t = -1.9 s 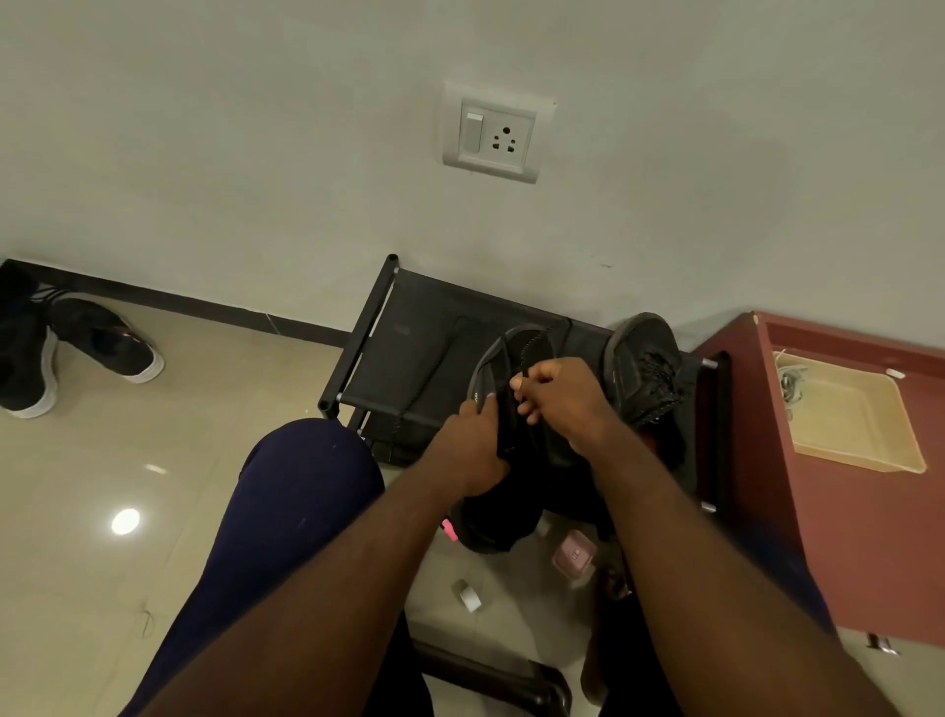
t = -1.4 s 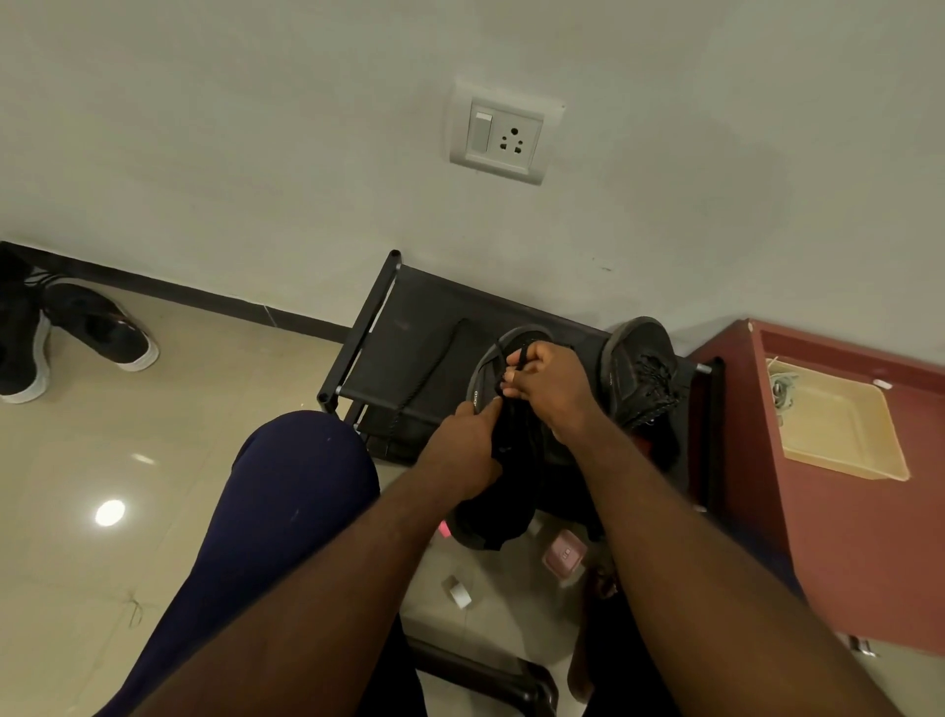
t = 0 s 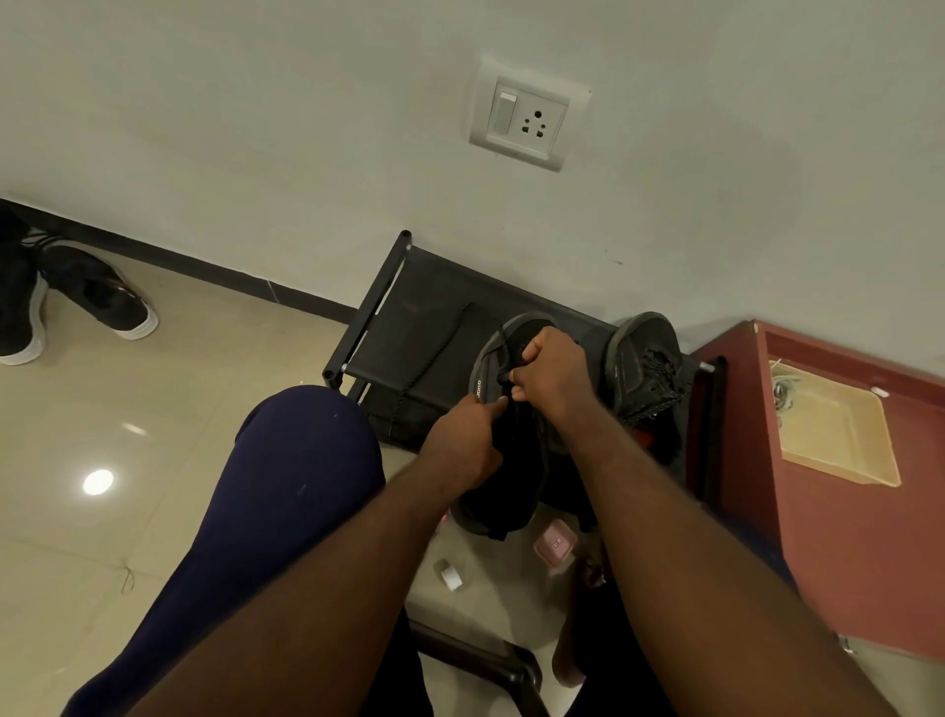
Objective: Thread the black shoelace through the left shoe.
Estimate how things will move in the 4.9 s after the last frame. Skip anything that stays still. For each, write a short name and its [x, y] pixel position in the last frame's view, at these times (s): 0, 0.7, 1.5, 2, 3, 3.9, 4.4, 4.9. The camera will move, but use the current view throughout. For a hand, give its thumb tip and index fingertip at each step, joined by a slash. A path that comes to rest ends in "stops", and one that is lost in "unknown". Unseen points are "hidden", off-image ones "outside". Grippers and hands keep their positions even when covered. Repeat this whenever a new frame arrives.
left hand: [493, 450]/[506, 391] [492, 442]/[504, 409] [488, 442]/[499, 419] [489, 443]/[491, 423] [504, 448]/[510, 392] [507, 439]/[511, 405] [518, 406]/[501, 423] [509, 387]/[504, 394]
right hand: [520, 377]/[526, 359] [513, 378]/[514, 380] [520, 373]/[515, 380] [517, 382]/[518, 370] [521, 371]/[523, 379] [519, 401]/[522, 404] [541, 388]/[546, 385] [531, 451]/[540, 403]

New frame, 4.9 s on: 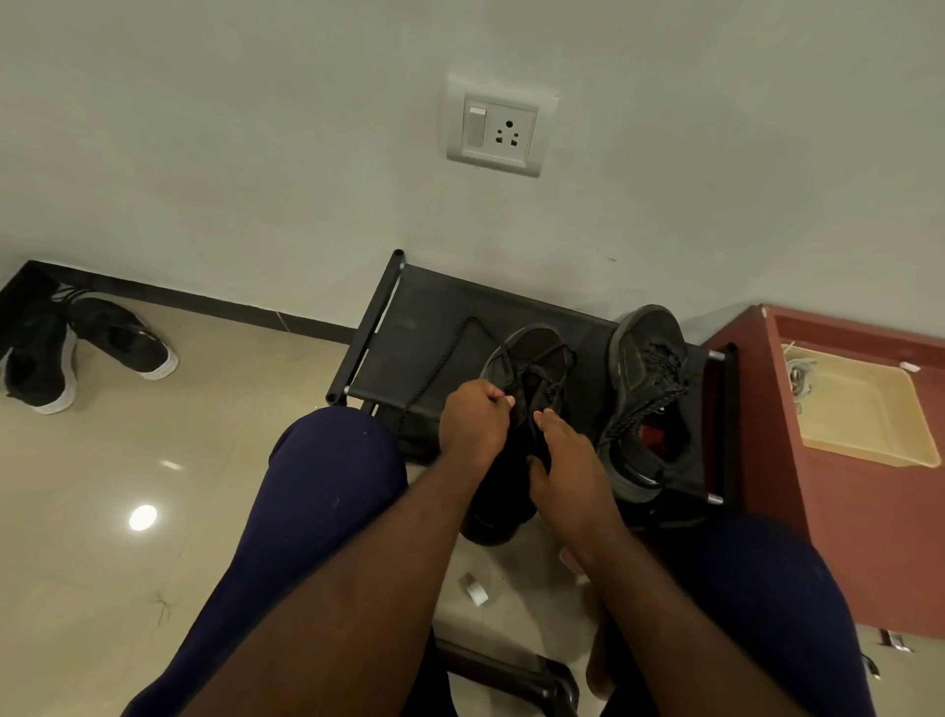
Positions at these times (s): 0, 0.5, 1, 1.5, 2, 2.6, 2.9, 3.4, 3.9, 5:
left hand: [508, 396]/[505, 403] [519, 394]/[502, 407] [523, 387]/[517, 393] [508, 384]/[491, 406] [511, 387]/[511, 408] [466, 395]/[463, 415] [488, 372]/[483, 397] [474, 377]/[462, 399] [497, 400]/[475, 421] [495, 407]/[487, 420]
right hand: [534, 458]/[540, 409] [536, 453]/[534, 409] [554, 461]/[533, 428] [530, 434]/[541, 403] [501, 427]/[527, 391] [501, 424]/[525, 388] stops

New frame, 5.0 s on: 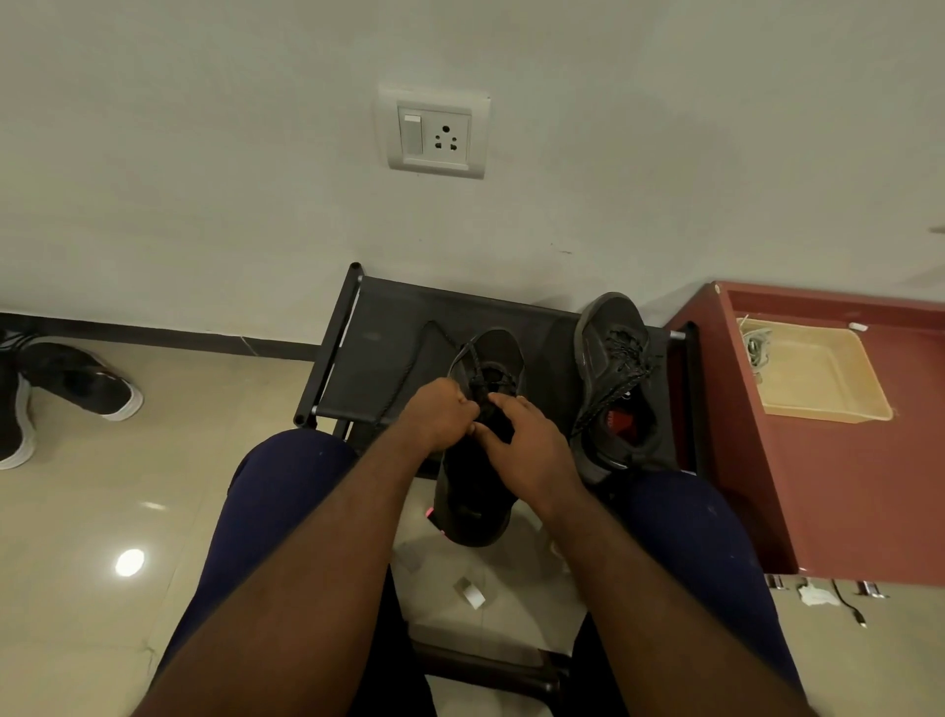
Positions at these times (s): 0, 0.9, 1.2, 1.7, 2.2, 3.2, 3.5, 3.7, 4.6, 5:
black sneaker: [478, 441] [476, 444] [472, 441] [471, 432] [480, 430] [480, 430] [480, 430] [480, 432] [499, 429] [501, 431]
black shoelace: [478, 381] [476, 383] [469, 384] [447, 393] [453, 367] [485, 313] [536, 309] [525, 371] [532, 382] [527, 383]
left hand: [464, 411]/[457, 425] [470, 416]/[462, 442] [463, 416]/[453, 436] [388, 399]/[390, 411] [391, 409]/[373, 415] [437, 265]/[440, 252] [538, 305]/[545, 270] [509, 365]/[498, 368] [519, 418]/[513, 419] [508, 395]/[501, 433]
right hand: [468, 423]/[491, 391] [461, 436]/[486, 401] [461, 434]/[481, 405] [469, 412]/[497, 377] [520, 437]/[537, 410] [627, 390]/[601, 406] [574, 396]/[557, 380] [557, 387]/[546, 389] [546, 391]/[546, 385] [536, 393]/[540, 390]

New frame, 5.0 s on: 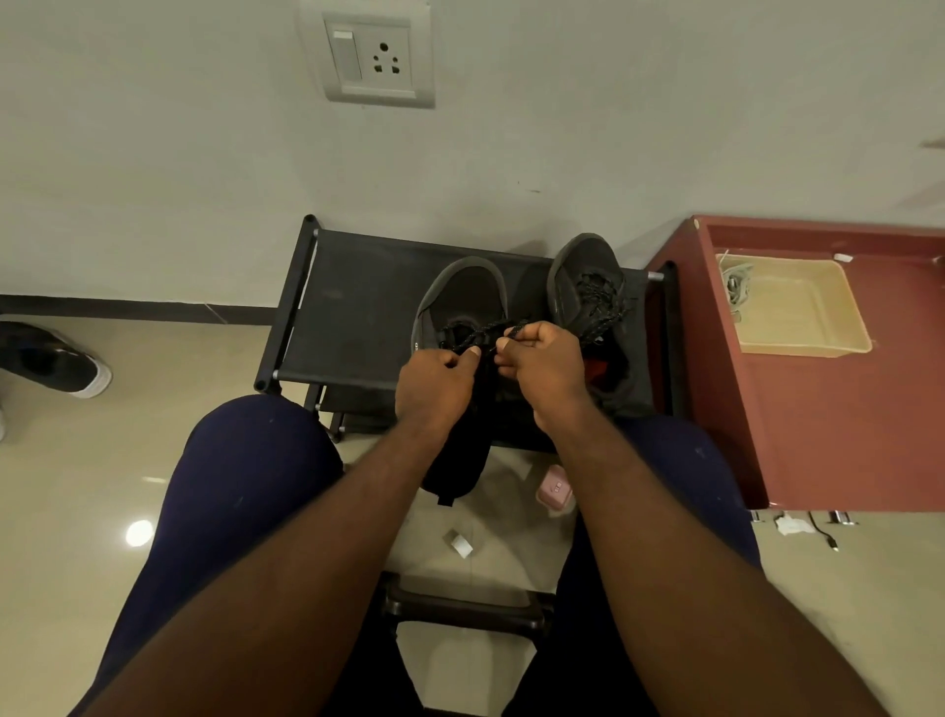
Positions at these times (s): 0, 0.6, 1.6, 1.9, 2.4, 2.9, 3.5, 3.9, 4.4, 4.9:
black shoelace: [493, 333] [489, 338] [482, 345] [485, 349] [485, 355] [481, 343] [488, 371] [472, 351] [477, 368] [468, 374]
left hand: [474, 346]/[468, 386] [482, 354]/[467, 391] [467, 364]/[480, 375] [462, 368]/[470, 385] [463, 369]/[469, 383] [462, 363]/[467, 383] [463, 359]/[471, 373] [466, 361]/[471, 377] [464, 360]/[470, 374] [455, 348]/[463, 364]
right hand: [503, 343]/[506, 339] [498, 347]/[503, 346] [483, 362]/[491, 389] [488, 371]/[498, 390] [484, 383]/[495, 401] [502, 355]/[501, 380] [489, 399]/[503, 426] [492, 335]/[485, 369] [479, 402]/[495, 432] [470, 436]/[494, 465]

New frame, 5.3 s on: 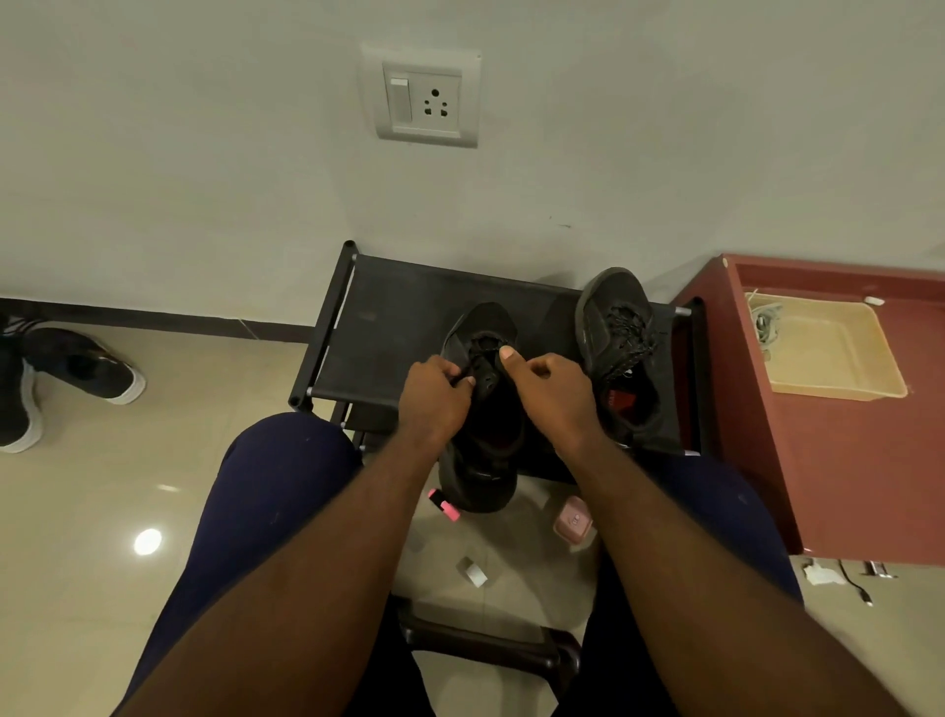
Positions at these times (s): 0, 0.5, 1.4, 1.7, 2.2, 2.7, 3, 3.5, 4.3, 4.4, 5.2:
black shoelace: [484, 361] [490, 357] [494, 360] [506, 312] [497, 356] [466, 342] [486, 353] [466, 347] [456, 373] stops
left hand: [469, 376]/[457, 373] [461, 351]/[458, 362] [449, 341]/[443, 318] [478, 310]/[486, 308] [499, 326]/[507, 332] [404, 294]/[409, 299] [492, 323]/[499, 351] [454, 348]/[453, 348] [449, 386]/[451, 389] [446, 383]/[448, 384] [449, 381]/[445, 378]
right hand: [505, 347]/[517, 373] [525, 366]/[518, 375] [523, 362]/[517, 375] [531, 294]/[528, 325] [515, 352]/[508, 390] [544, 370]/[526, 375] [496, 331]/[486, 341] [463, 384]/[494, 362] [481, 408]/[505, 381] [482, 408]/[504, 379] [483, 406]/[490, 375]

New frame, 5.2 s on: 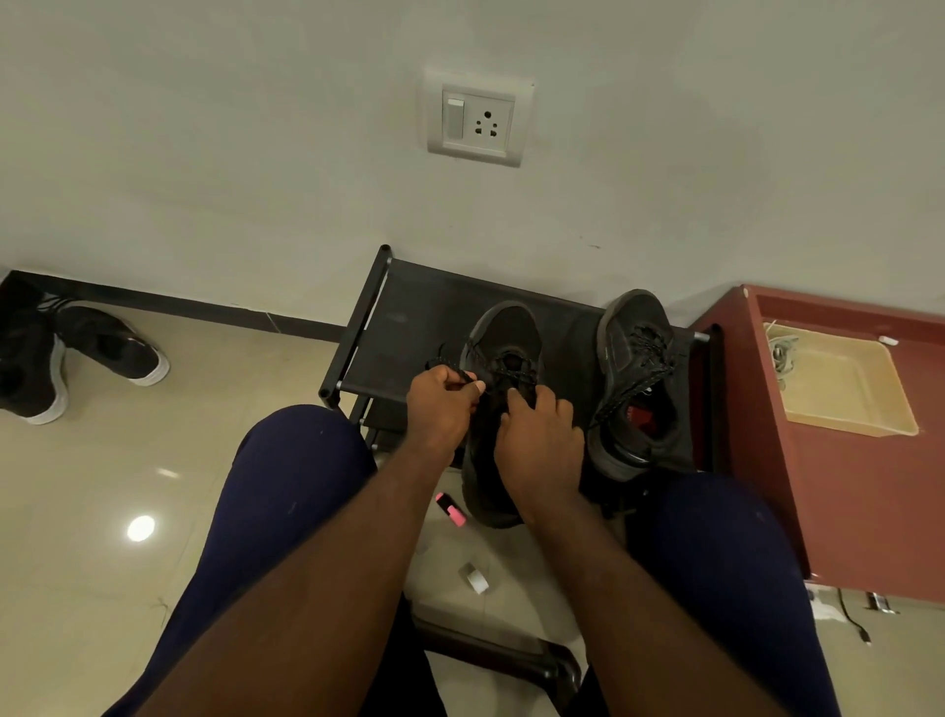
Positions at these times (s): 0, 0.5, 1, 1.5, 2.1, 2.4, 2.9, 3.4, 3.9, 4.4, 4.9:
black sneaker: [495, 412] [511, 416] [514, 416] [508, 415] [506, 413] [500, 413] [494, 414] [491, 416] [484, 419] [484, 419] [495, 421]
black shoelace: [483, 375] [496, 362] [508, 370] [508, 372] [505, 379] [498, 381] [498, 375] [496, 383] [490, 382] [489, 385] [484, 377]
left hand: [477, 385]/[475, 382] [491, 380]/[488, 379] [507, 386]/[503, 388] [505, 386]/[499, 387] [502, 393]/[494, 394] [493, 399]/[487, 399] [494, 386]/[490, 389] [488, 395]/[479, 397] [481, 396]/[474, 403] [483, 400]/[471, 405] [489, 428]/[484, 402]
right hand: [509, 411]/[516, 382] [508, 424]/[535, 419] [502, 431]/[518, 417] [511, 428]/[527, 414] [509, 435]/[524, 416] [508, 430]/[518, 414] [504, 420]/[514, 410] [502, 424]/[510, 413] [498, 425]/[505, 405] [498, 422]/[505, 401] [510, 416]/[511, 401]

